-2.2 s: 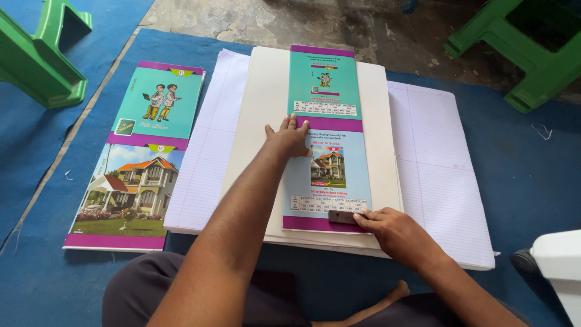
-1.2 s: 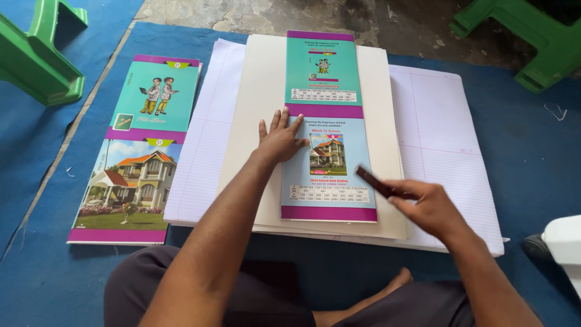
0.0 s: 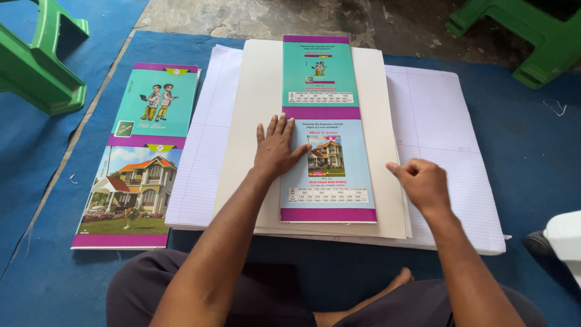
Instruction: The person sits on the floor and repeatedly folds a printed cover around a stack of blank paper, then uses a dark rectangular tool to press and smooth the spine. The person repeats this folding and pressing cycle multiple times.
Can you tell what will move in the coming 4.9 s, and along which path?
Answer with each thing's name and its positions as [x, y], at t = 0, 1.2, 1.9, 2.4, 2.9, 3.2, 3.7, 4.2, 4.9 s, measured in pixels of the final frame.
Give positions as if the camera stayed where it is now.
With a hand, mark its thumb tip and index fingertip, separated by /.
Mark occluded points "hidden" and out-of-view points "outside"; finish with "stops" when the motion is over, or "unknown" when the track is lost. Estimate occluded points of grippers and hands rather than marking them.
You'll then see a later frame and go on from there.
folded teal and purple notebook cover with pages: [324, 123] [322, 104] [265, 107] [239, 121] [185, 123] [162, 136] [149, 145] [145, 149] [145, 149]
left hand: [311, 146]/[290, 118] [363, 130]/[349, 111] [249, 120]/[254, 120] [197, 151]/[201, 138] [140, 160]/[137, 139] [115, 170]/[106, 151] [100, 183]/[91, 160] [184, 148]/[182, 138] [235, 166]/[228, 153]
right hand: [388, 169]/[399, 182] [385, 164]/[357, 140] [367, 169]/[361, 167] [368, 172]/[364, 172] [373, 173]/[369, 172] [376, 173]/[372, 173] [379, 174]/[375, 173] [391, 164]/[386, 159] [392, 176]/[406, 166]

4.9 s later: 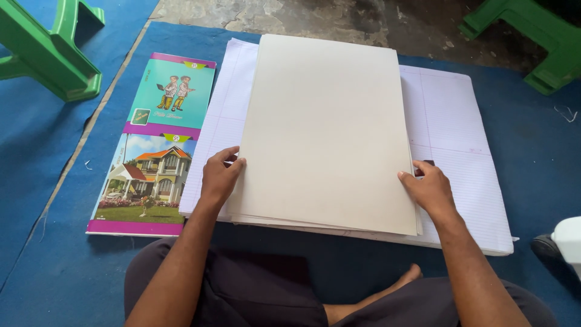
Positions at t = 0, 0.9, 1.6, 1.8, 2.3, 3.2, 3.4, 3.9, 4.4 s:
printed cover sheet with white inner side: [325, 127] [324, 127] [332, 124] [340, 127] [354, 130] [383, 132] [387, 132] [384, 134] [369, 133]
left hand: [245, 160]/[237, 147] [243, 156]/[239, 146] [259, 163]/[258, 164] [267, 175]/[261, 164] [276, 156]/[272, 150] [297, 158]/[286, 156] [302, 159]/[289, 165] [303, 159]/[316, 148] [308, 155]/[316, 149]
right hand: [400, 175]/[414, 167] [398, 175]/[407, 168] [420, 166]/[424, 173] [425, 169]/[429, 167] [438, 168]/[445, 161] [491, 135]/[473, 139] [493, 130]/[472, 119] [440, 132]/[442, 114] [362, 147]/[379, 120]

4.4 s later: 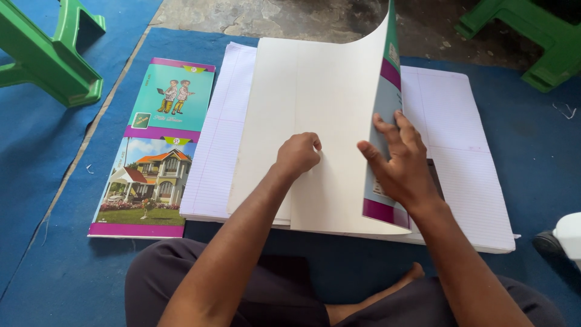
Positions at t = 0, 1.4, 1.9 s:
printed cover sheet with white inner side: [368, 133] [349, 124] [345, 124]
left hand: [308, 156]/[316, 150] [319, 124]/[315, 141] [316, 129]/[298, 137]
right hand: [361, 147]/[377, 120] [345, 112]/[361, 84] [340, 121]/[358, 94]

